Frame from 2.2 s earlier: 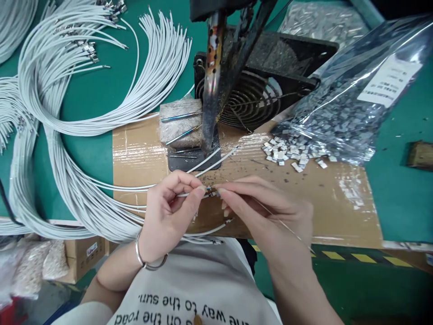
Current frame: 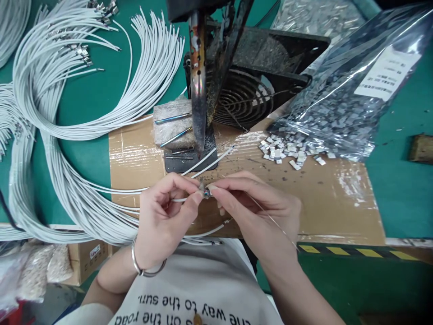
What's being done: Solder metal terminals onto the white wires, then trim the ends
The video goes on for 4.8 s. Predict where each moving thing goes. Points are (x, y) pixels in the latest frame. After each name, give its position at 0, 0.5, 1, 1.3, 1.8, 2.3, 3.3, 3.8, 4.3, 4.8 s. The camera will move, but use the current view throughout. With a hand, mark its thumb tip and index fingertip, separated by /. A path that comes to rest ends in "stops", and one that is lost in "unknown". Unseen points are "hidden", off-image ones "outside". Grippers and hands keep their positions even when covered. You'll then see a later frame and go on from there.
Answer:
thin solder wire: (269, 217) (264, 216) (263, 213) (256, 210) (257, 199) stops
white wire: (179, 200) (180, 198) (173, 186) (172, 179) (174, 173) stops
small metal terminal: (208, 192) (209, 190) (203, 175) (202, 165) (205, 158) stops
left hand: (201, 191)/(201, 198) (202, 191)/(200, 197) (197, 176)/(193, 182) (194, 168)/(192, 173) (195, 163)/(193, 167) stops
right hand: (213, 186)/(210, 190) (227, 184)/(212, 179) (238, 184)/(241, 199) (219, 184)/(227, 190) (223, 174)/(230, 183) (222, 175)/(231, 184) (220, 175)/(227, 182) stops

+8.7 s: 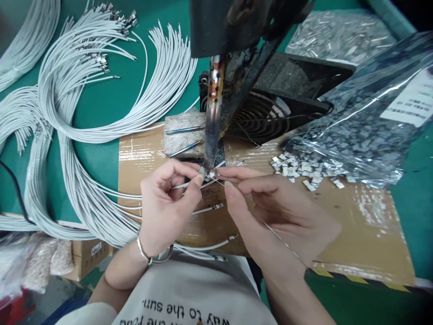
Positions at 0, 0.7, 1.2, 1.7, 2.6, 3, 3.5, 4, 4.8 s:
thin solder wire: (264, 223) (264, 222) (261, 226) (262, 227) (261, 237) (258, 232) (264, 222) (380, 213) (361, 255)
white wire: (180, 186) (181, 187) (179, 187) (181, 189) (186, 202) (183, 196) (187, 193) (196, 203) (210, 202)
white wire: hidden hidden hidden hidden (218, 180) (213, 181) (208, 182) (203, 183) (188, 213)
small metal terminal: (212, 174) (213, 175) (212, 176) (212, 178) (209, 187) (209, 180) (214, 180) (229, 197) (229, 197)
left hand: (200, 177)/(201, 183) (203, 177)/(202, 184) (202, 178)/(201, 185) (203, 180)/(201, 187) (199, 199)/(204, 198) (199, 188)/(202, 190) (207, 191)/(211, 195) (183, 192)/(187, 194) (211, 205)/(209, 216)
right hand: (225, 188)/(232, 196) (226, 186)/(230, 193) (223, 190)/(226, 195) (226, 186)/(227, 196) (224, 199)/(227, 207) (222, 194)/(224, 200) (234, 183)/(237, 190) outside/(318, 181) (304, 183)/(298, 184)

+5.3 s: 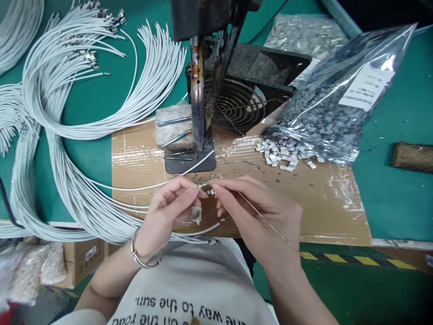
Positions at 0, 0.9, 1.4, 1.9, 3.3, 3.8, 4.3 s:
thin solder wire: (261, 215) (265, 214) (263, 215) (261, 210) (268, 211) stops
white wire: (177, 200) (182, 203) (182, 203) (186, 199) (178, 194) (181, 196) (182, 195)
small metal terminal: (210, 187) (208, 195) (208, 198) (212, 191) stops
left hand: (203, 186)/(200, 200) (207, 196)/(196, 204) (209, 198)/(195, 210) (214, 188)/(201, 207) (201, 188)/(198, 192) (207, 194)/(203, 195) (205, 193)/(204, 196)
right hand: (217, 188)/(209, 188) (211, 194)/(208, 195) (206, 204)/(209, 209) (212, 192)/(214, 201) (218, 185)/(216, 185) (217, 182)/(213, 184) (216, 184)/(210, 185)

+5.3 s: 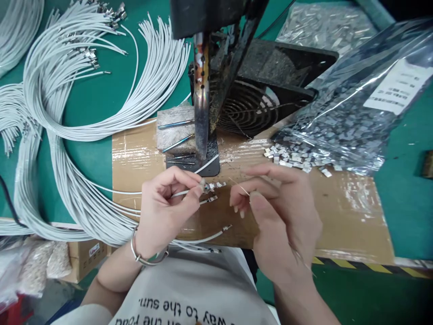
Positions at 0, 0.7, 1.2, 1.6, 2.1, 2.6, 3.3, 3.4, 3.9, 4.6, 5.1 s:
thin solder wire: (271, 221) (261, 212) (263, 218) (265, 224) (260, 219) (261, 215) stops
white wire: (180, 193) (174, 182) (175, 182) (175, 182) (175, 179) stops
small metal terminal: (211, 187) (206, 172) (207, 171) (205, 170) (205, 168) stops
left hand: (206, 189)/(201, 194) (200, 177)/(195, 179) (201, 176)/(196, 178) (201, 177)/(197, 179) (197, 173)/(195, 179) (198, 169)/(195, 172) stops
right hand: (253, 190)/(242, 178) (242, 186)/(245, 185) unknown

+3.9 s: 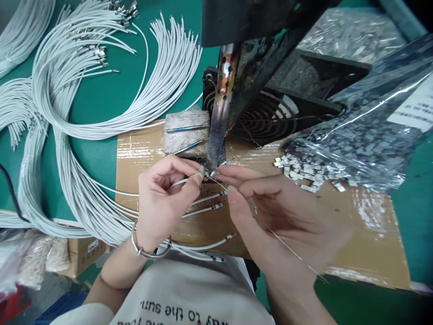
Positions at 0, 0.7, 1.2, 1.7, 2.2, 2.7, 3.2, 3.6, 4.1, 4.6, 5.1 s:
right hand: (226, 194)/(232, 200) (226, 193)/(233, 197) (225, 194)/(231, 196) (225, 194)/(230, 198) (224, 193)/(230, 195) (223, 192)/(229, 195) (225, 191)/(229, 194) (225, 191)/(228, 193) (223, 192)/(227, 193) stops

